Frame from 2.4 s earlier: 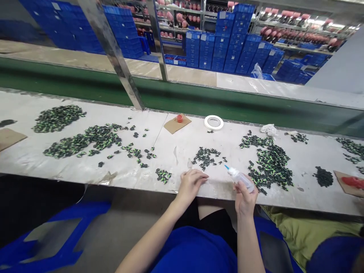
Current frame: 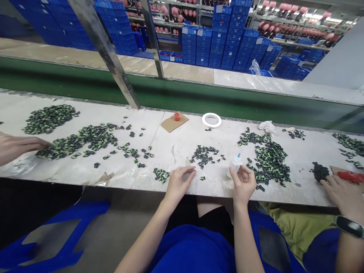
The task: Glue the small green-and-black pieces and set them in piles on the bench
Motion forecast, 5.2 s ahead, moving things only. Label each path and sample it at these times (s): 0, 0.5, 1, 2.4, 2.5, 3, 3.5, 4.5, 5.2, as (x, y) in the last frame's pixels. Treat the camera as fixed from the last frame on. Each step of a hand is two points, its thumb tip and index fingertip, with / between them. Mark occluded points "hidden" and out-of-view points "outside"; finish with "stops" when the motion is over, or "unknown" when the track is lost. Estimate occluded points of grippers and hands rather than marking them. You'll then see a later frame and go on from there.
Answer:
glue bottle with blue tip: (235, 166) (230, 162) (231, 161) (231, 161) (231, 161) (231, 161) (231, 161) (228, 161) (225, 179)
small green-and-black piece: (202, 178) (202, 178) (204, 178) (212, 182) (212, 184) (211, 191) (212, 189) hidden hidden
left hand: (194, 172)/(196, 169) (192, 163)/(193, 163) (203, 176)/(207, 173) (208, 185)/(212, 182) (208, 188)/(213, 184) (209, 190)/(213, 188) (207, 185)/(212, 188) (171, 170)/(173, 173) (200, 179)/(200, 169)
right hand: (231, 168)/(239, 167) (224, 164)/(236, 159) (208, 176)/(205, 177) (215, 188)/(215, 177) (216, 190)/(216, 175) (214, 191)/(212, 179) (212, 189)/(211, 176) (223, 164)/(229, 161) (227, 174)/(226, 185)

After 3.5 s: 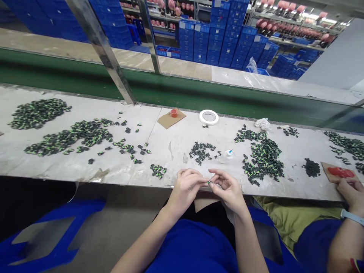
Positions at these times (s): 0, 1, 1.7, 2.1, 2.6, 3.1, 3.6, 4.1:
glue bottle with blue tip: (228, 155) (225, 156) (222, 174) (219, 175) (219, 174) (218, 174) (232, 169) (231, 161)
left hand: (204, 179)/(209, 183) (168, 165)/(170, 168) (197, 174)/(197, 165) (198, 174)/(196, 168) (198, 174)/(197, 168) (198, 174)/(197, 169) (198, 175)/(198, 170) (190, 156)/(194, 157)
right hand: (209, 183)/(208, 171) (220, 159)/(226, 156) (224, 169)/(223, 179) (220, 170)/(222, 183) (220, 169)/(221, 182) (220, 168)/(220, 181) (234, 169)/(233, 169) (224, 162)/(234, 158)

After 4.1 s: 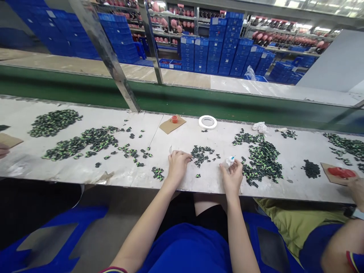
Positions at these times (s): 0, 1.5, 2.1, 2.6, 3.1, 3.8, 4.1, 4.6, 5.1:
glue bottle with blue tip: (229, 163) (229, 162) (229, 162) (229, 162) (229, 162) (229, 162) (228, 163) (227, 170) (211, 174)
small green-and-black piece: (198, 176) (204, 176) (209, 179) (210, 183) (211, 181) hidden hidden hidden hidden
left hand: (190, 159)/(194, 160) (201, 175)/(204, 175) (206, 180)/(209, 179) (207, 183)/(210, 181) (205, 179)/(210, 179) (160, 167)/(162, 167) (162, 167)/(166, 171) (193, 177)/(194, 175) (191, 176)/(190, 174)
right hand: (222, 164)/(232, 160) (206, 175)/(205, 176) (212, 183)/(214, 171) (209, 184)/(216, 178) (211, 183)/(214, 174) (233, 168)/(245, 163) (222, 164)/(229, 162) (229, 171)/(229, 174) (213, 171)/(215, 182)

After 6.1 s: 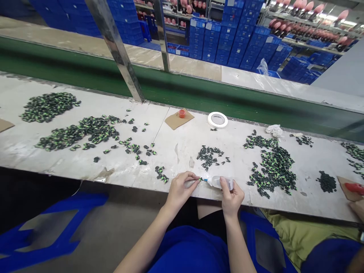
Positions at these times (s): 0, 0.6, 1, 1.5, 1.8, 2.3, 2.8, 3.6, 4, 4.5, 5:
glue bottle with blue tip: (220, 183) (235, 173) (236, 171) stops
small green-and-black piece: (201, 179) (200, 180) (200, 180) (201, 181) (203, 181) (204, 182) (209, 184) (215, 193) (213, 188) stops
left hand: (198, 180)/(197, 180) (198, 182)/(198, 179) (198, 159)/(198, 158) (208, 178)/(212, 181) (205, 182)/(207, 184) (198, 180)/(204, 180) (204, 185)/(209, 185) (213, 193)/(218, 193) (209, 189)/(214, 187) (205, 187)/(212, 187) (209, 188)/(212, 187)
right hand: (222, 178)/(223, 191) (232, 176)/(236, 176) (229, 171)/(243, 171) (216, 190)/(221, 183) (213, 187)/(210, 186) (209, 184)/(207, 183) (213, 186)/(210, 184) (219, 196)/(224, 196) (218, 194)/(223, 186) (215, 193)/(217, 182) (214, 191)/(216, 179)

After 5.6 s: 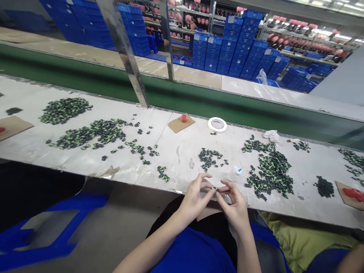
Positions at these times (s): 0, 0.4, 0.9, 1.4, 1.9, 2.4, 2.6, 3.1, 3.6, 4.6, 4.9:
glue bottle with blue tip: (234, 174) (234, 174) (237, 176) (231, 185) (222, 184) (221, 183) (221, 183) (232, 183) (231, 170) (228, 169) (228, 169)
small green-and-black piece: hidden hidden (186, 170) (203, 181) (203, 181) (203, 181) (203, 181) (203, 181) (201, 181) (202, 181) (204, 182)
left hand: (214, 190)/(212, 178) (171, 168)/(174, 165) (184, 170)/(187, 172) (202, 182)/(204, 178) (202, 182)/(201, 173) (202, 182)/(202, 173) (202, 183)/(202, 173) (201, 183)/(202, 174) (202, 164)/(205, 164) (199, 182)/(202, 179) (200, 181)/(205, 181)
right hand: (216, 192)/(219, 183) (244, 184)/(252, 180) (228, 176)/(236, 174) (232, 181)/(230, 187) (221, 179)/(221, 187) (220, 178)/(219, 186) (219, 178)/(219, 187) (232, 180)/(230, 182) (225, 171)/(238, 168) (216, 183)/(214, 180) (210, 183)/(207, 182)

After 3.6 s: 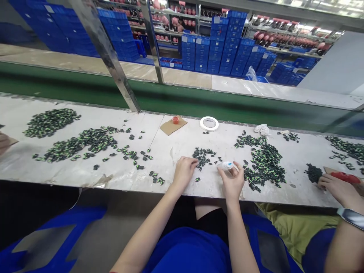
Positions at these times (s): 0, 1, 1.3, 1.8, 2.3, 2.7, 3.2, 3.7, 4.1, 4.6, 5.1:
glue bottle with blue tip: (225, 166) (221, 165) (221, 165) (221, 165) (221, 165) (221, 165) (221, 165) (221, 165) (220, 163) (220, 172) (216, 178)
small green-and-black piece: (197, 180) (198, 179) (200, 180) (204, 183) (205, 184) (206, 186) (207, 184) hidden hidden hidden hidden
small green-and-black piece: hidden hidden hidden hidden hidden hidden hidden hidden (164, 179) (189, 175) (196, 176)
left hand: (197, 163)/(200, 162) (195, 181)/(197, 177) (196, 180)/(201, 179) (200, 182)/(204, 181) (203, 186)/(206, 183) (204, 188)/(207, 185) (204, 184)/(207, 182) (157, 169)/(160, 168) (162, 178)/(163, 183) (187, 176)/(189, 179) (195, 178)/(192, 177)
right hand: (219, 167)/(232, 163) (211, 180)/(209, 177) (204, 181)/(202, 179) (206, 183)/(205, 183) (207, 188)/(207, 178) (205, 189)/(207, 180) (209, 184)/(209, 176) (241, 175)/(247, 171) (218, 169)/(224, 165) (214, 173)/(222, 173) (217, 174)/(217, 180)

